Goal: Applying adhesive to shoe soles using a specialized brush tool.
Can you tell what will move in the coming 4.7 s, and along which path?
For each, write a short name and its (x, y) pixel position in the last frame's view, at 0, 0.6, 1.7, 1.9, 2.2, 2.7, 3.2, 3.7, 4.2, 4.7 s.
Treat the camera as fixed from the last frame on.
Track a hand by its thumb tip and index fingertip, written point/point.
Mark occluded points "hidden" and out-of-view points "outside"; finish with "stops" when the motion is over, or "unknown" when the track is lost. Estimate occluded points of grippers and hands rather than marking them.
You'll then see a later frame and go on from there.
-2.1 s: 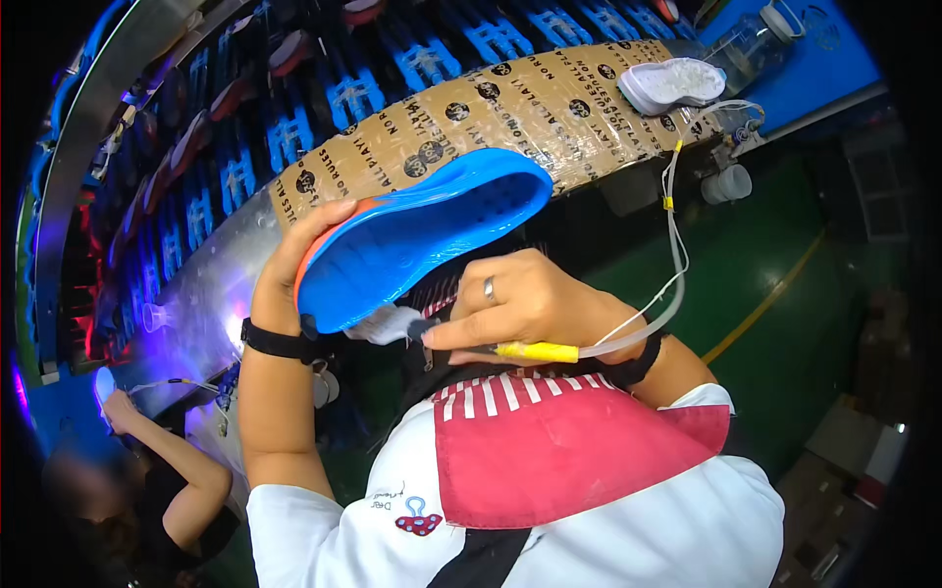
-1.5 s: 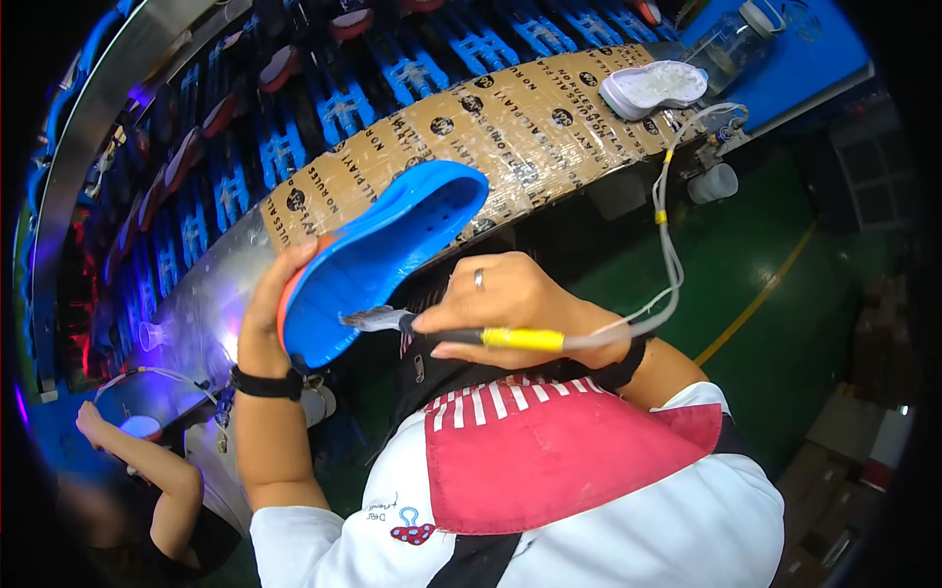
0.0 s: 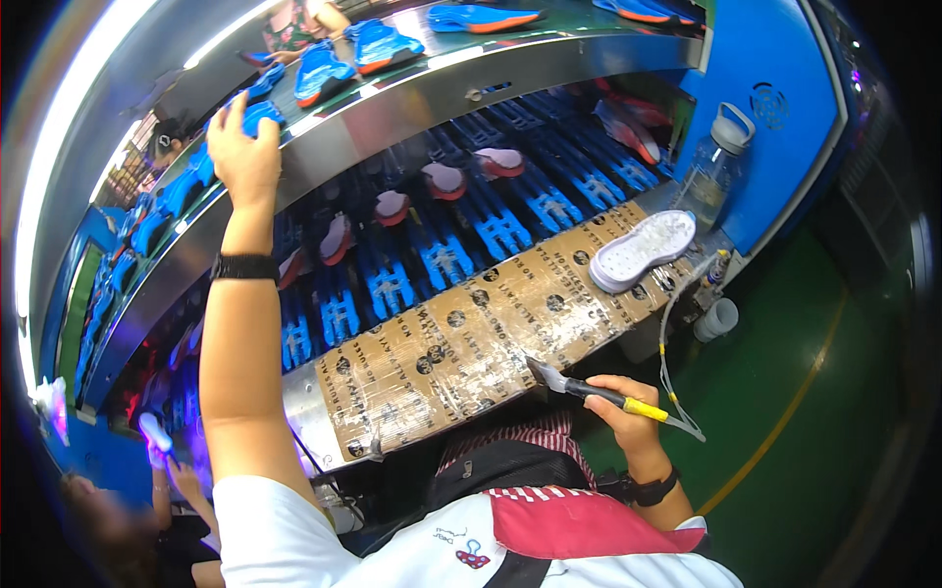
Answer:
glue brush with yellow-taped handle: (596, 392) (574, 397) (608, 393) (605, 395) (598, 402) (585, 412) (583, 419) (533, 407) (408, 466) (412, 479)
blue and orange shoe sole: (259, 119) (215, 148) hidden hidden hidden (215, 165) (204, 192) (371, 324) (417, 377) (385, 385)
left hand: (264, 116)/(240, 94) (213, 169)/(213, 147) (346, 71)/(304, 70) (341, 76)/(295, 71) (291, 53)/(263, 85) (194, 166)/(193, 151) (181, 224)/(217, 172) (334, 375)/(405, 351) (396, 436)/(435, 405) (368, 439)/(410, 418)
right hand: (586, 402)/(588, 383) (564, 404)/(566, 385) (596, 398)/(597, 380) (593, 400)/(595, 383) (586, 409)/(587, 393) (573, 423)/(574, 406) (574, 428)/(574, 409) (521, 418)/(518, 395) (404, 459)/(391, 443) (397, 474)/(385, 458)

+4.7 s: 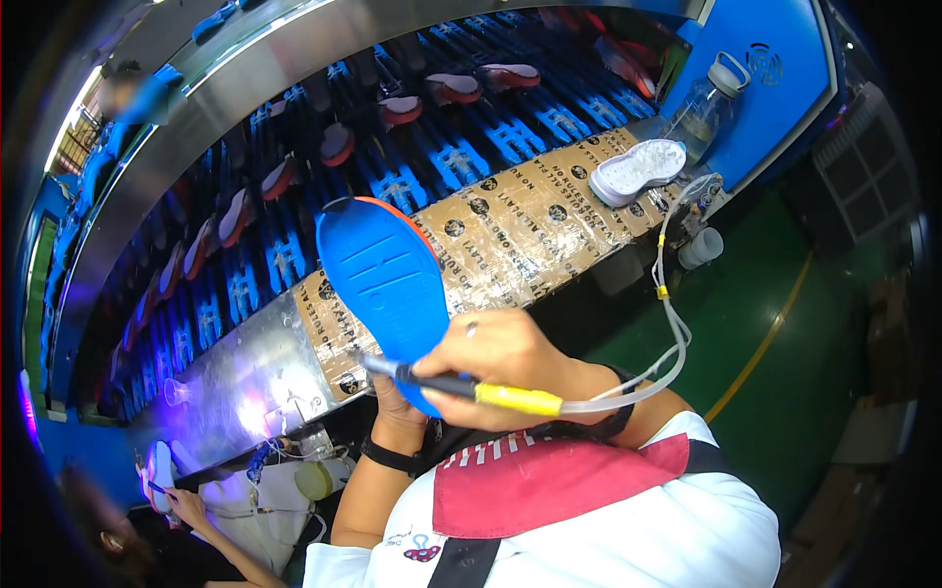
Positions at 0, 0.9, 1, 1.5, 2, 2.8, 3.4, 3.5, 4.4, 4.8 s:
glue brush with yellow-taped handle: (456, 387) (454, 416) (458, 405) (467, 418) (474, 408) (500, 381) (499, 351) (490, 349) (418, 416) (445, 426)
blue and orange shoe sole: (390, 294) (312, 295) (307, 292) (434, 303) (448, 349) (392, 329) (378, 336) (382, 329) (362, 289) (326, 295)
left hand: (375, 359)/(417, 331) (302, 343)/(364, 287) (295, 344)/(364, 287) (366, 328)/(396, 316) (403, 340)/(420, 353) (353, 343)/(378, 335) (340, 360)/(385, 333) (340, 361)/(387, 330) (331, 360)/(393, 292) (297, 356)/(347, 280)
right hand: (434, 384)/(426, 363) (442, 434)/(421, 408) (443, 428)/(423, 399) (465, 433)/(445, 414) (471, 428)/(457, 416) (495, 401)/(479, 385) (485, 370)/(475, 344) (473, 361)/(463, 340) (409, 414)/(395, 398) (435, 442)/(415, 419)

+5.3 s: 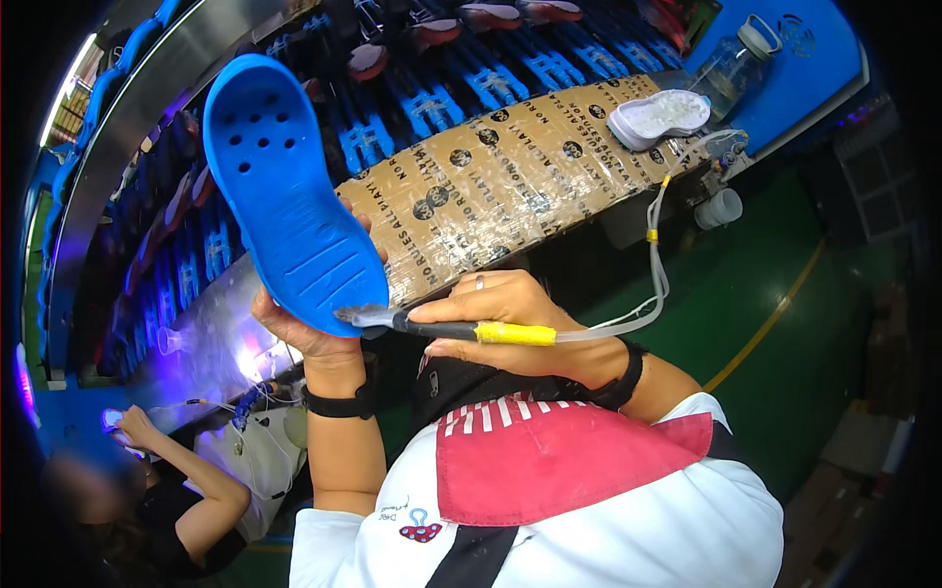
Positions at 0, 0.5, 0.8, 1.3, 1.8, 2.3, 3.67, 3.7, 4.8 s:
glue brush with yellow-taped handle: (447, 329) (453, 357) (461, 349) (464, 379) (469, 327) (456, 337) (637, 251) (637, 252) (624, 263)
blue and orange shoe sole: (291, 203) (335, 192) (393, 206) (435, 274) (425, 282) (419, 235) outside stops
left hand: (255, 289)/(311, 200) (262, 277)/(338, 198) (297, 241)/(371, 210) (361, 251)/(394, 239) (352, 263)/(387, 252) (341, 228)/(397, 214) unknown
right hand: (433, 354)/(416, 316) (448, 375)/(429, 354) (452, 367)/(432, 354) (464, 388)/(444, 382) (455, 351)/(444, 325) (453, 354)/(436, 338) (622, 262)/(628, 236) (621, 263)/(627, 235) (607, 280)/(606, 255)

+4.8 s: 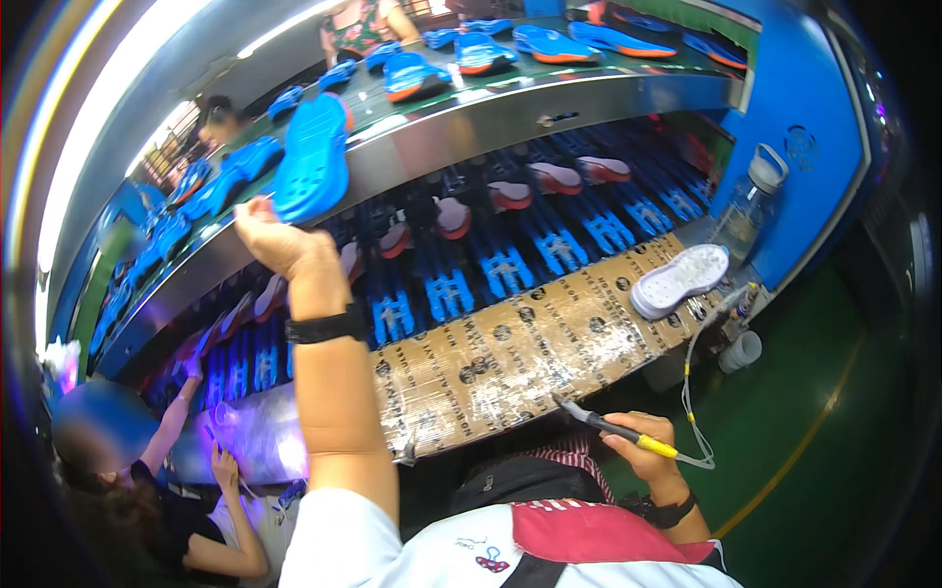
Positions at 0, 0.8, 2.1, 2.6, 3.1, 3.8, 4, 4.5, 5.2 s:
glue brush with yellow-taped handle: (618, 429) (627, 424) (475, 480) (470, 504) (473, 502) (486, 507) (480, 494) (503, 487) (508, 453)
blue and orange shoe sole: (312, 159) (390, 275) (422, 400) (369, 396) (414, 378) (474, 436) (474, 439) (422, 402) (431, 434)
left hand: (236, 203)/(260, 196) (367, 296)/(432, 274) (415, 439)/(458, 413) (366, 420)/(421, 394) (384, 412)/(431, 398) (446, 423)/(454, 441) (443, 425)/(451, 443) (400, 411)/(423, 407) (394, 440)/(443, 426)
right hand: (603, 443)/(603, 423) (619, 429)/(615, 414) (466, 477)/(460, 464) (455, 513)/(445, 489) (466, 512)/(457, 495) (482, 516)/(472, 506) (480, 507)/(469, 496) (497, 501)/(486, 484) (492, 461)/(490, 443)

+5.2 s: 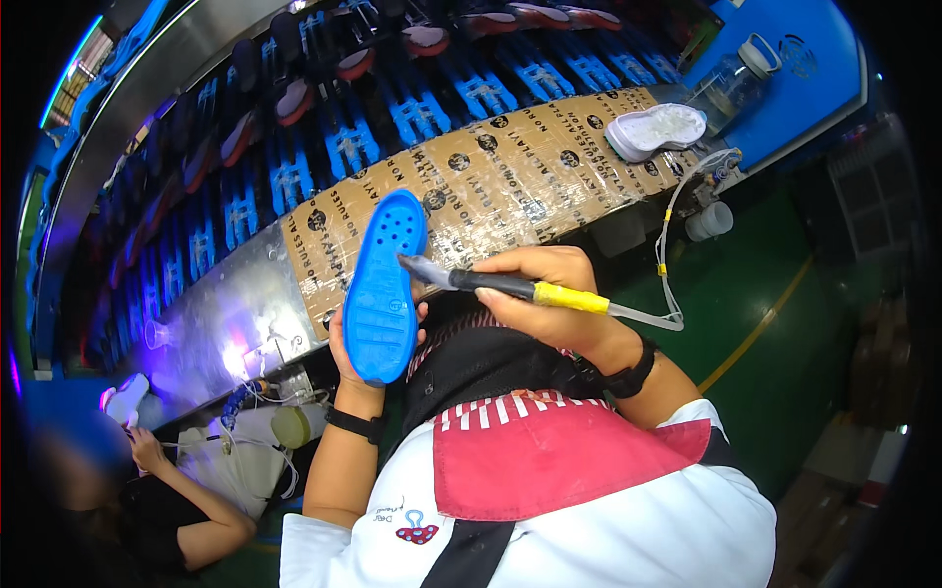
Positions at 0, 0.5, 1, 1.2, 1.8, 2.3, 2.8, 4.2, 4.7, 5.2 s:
glue brush with yellow-taped handle: (503, 284) (439, 260) (410, 353) (426, 326) (446, 336) (449, 338) (448, 363) (479, 288) (573, 256) (647, 243)
blue and orange shoe sole: (383, 287) (408, 230) (360, 201) (343, 198) (291, 202) (304, 186) (386, 212) (422, 269) (457, 135) outside
left hand: (339, 300)/(396, 276) (340, 280)/(395, 235) (314, 275)/(387, 197) (293, 275)/(364, 188) (249, 279)/(298, 191) (245, 282)/(307, 186) (285, 248)/(351, 213) (354, 267)/(399, 255) (363, 181)/(397, 146) outside
right hand: (482, 297)/(478, 271) (410, 257)/(418, 231) (393, 351)/(384, 323) (402, 351)/(393, 318) (429, 368)/(410, 324) (436, 359)/(419, 327) (439, 380)/(424, 365) (466, 307)/(458, 284) (554, 273)/(558, 240) (637, 249)/(636, 227)

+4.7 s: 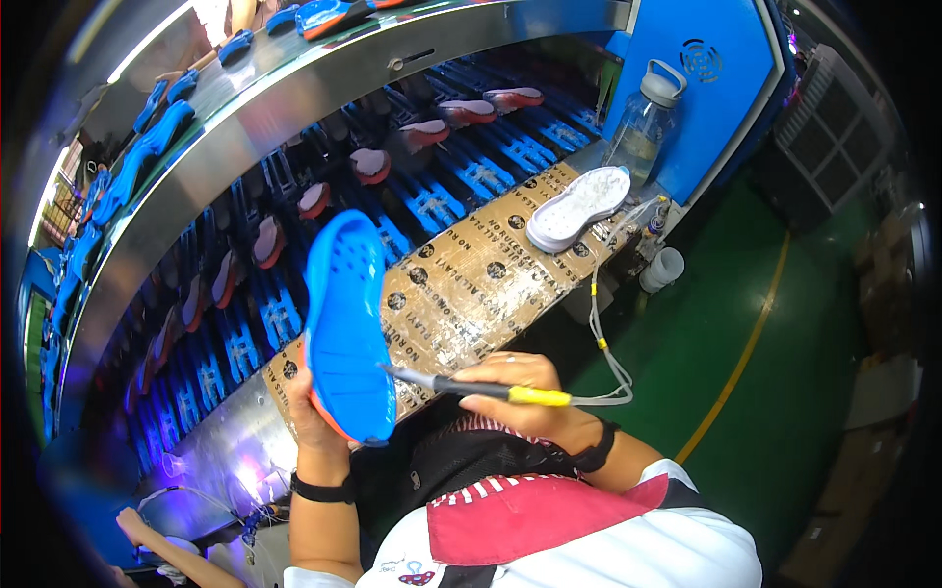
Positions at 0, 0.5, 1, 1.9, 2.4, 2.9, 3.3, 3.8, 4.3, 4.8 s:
glue brush with yellow-taped handle: (478, 388) (555, 351) (550, 346) (513, 353) (521, 361) (520, 374) (512, 367) (399, 485) (416, 472) (394, 482)
blue and orange shoe sole: (349, 326) (242, 51) (253, 50) (253, 50) (253, 50) (253, 50) (253, 50) (253, 50) hidden hidden
blue and orange shoe sole: hidden hidden (165, 133) (165, 127) (145, 165) (175, 186) (299, 320) (356, 372) (334, 386) (298, 384)
left hand: (300, 364)/(325, 318) (194, 74)/(226, 81) (169, 145)/(152, 130) (136, 153)/(127, 134) (100, 188)/(92, 163) (151, 211)/(197, 157) (279, 361)/(351, 330) (362, 426)/(402, 395) (338, 437)/(375, 398) (300, 427)/(359, 389)
right hand: (465, 405)/(460, 379) (545, 360)/(543, 339) (542, 356)/(536, 337) (506, 363)/(499, 343) (513, 372)/(506, 353) (515, 389)/(505, 367) (496, 384)/(484, 362) (388, 472)/(371, 459) (397, 472)/(384, 461) (386, 492)/(369, 472)

